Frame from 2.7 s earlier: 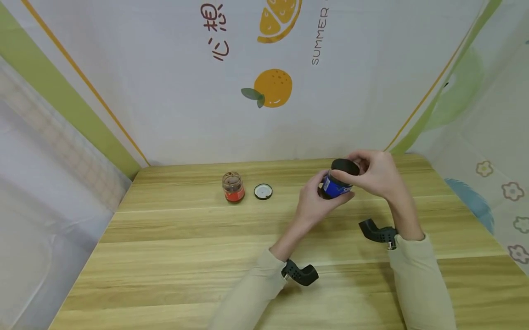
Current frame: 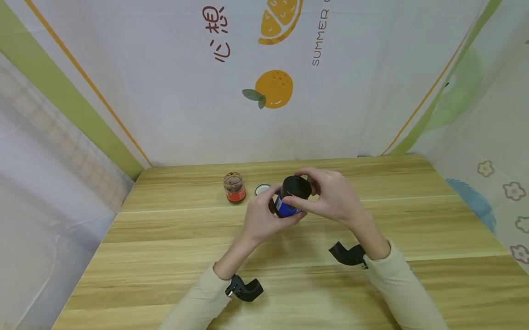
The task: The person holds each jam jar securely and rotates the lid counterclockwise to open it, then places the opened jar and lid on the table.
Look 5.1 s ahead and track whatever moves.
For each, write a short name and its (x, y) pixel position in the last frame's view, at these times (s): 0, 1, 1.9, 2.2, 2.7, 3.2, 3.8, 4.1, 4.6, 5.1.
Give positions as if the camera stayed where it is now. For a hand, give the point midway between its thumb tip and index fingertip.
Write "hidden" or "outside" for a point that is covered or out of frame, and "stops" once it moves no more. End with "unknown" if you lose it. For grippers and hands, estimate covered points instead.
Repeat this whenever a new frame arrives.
glass jam jar with blue label: (289, 204) (289, 207) (289, 207) (287, 204) (288, 204) (289, 206) (292, 209) (292, 207) (288, 195) (284, 179)
black jar lid with white lining: (297, 188) (298, 192) (295, 191) (293, 187) (295, 188) (296, 191) (298, 193) (298, 190) (307, 174) (313, 164)
left hand: (294, 202) (294, 211) (294, 209) (293, 204) (293, 203) (295, 206) (297, 211) (297, 212) (292, 200) (289, 183)
right hand: (286, 191) (285, 192) (284, 192) (285, 185) (286, 192) (286, 193) (288, 196) (289, 193) (299, 174) (307, 163)

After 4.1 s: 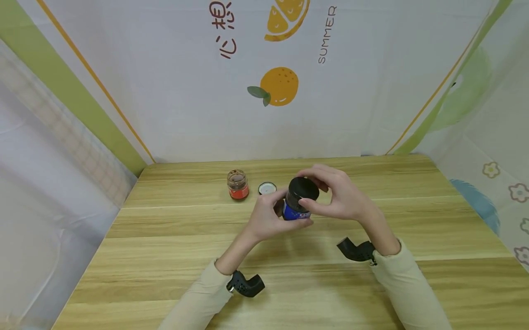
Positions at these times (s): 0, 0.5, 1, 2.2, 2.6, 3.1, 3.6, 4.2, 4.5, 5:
glass jam jar with blue label: (297, 205) (293, 193) (289, 178) (295, 176) (297, 179) (298, 183) stops
black jar lid with white lining: (303, 189) (313, 173) (319, 162) (326, 162) (326, 164) (326, 172) (325, 179) (324, 184) stops
left hand: (301, 210) (297, 198) (293, 181) (298, 177) (299, 179) (299, 185) stops
right hand: (295, 191) (305, 173) (313, 162) (321, 160) (321, 164) (321, 173) (320, 180) (320, 185) stops

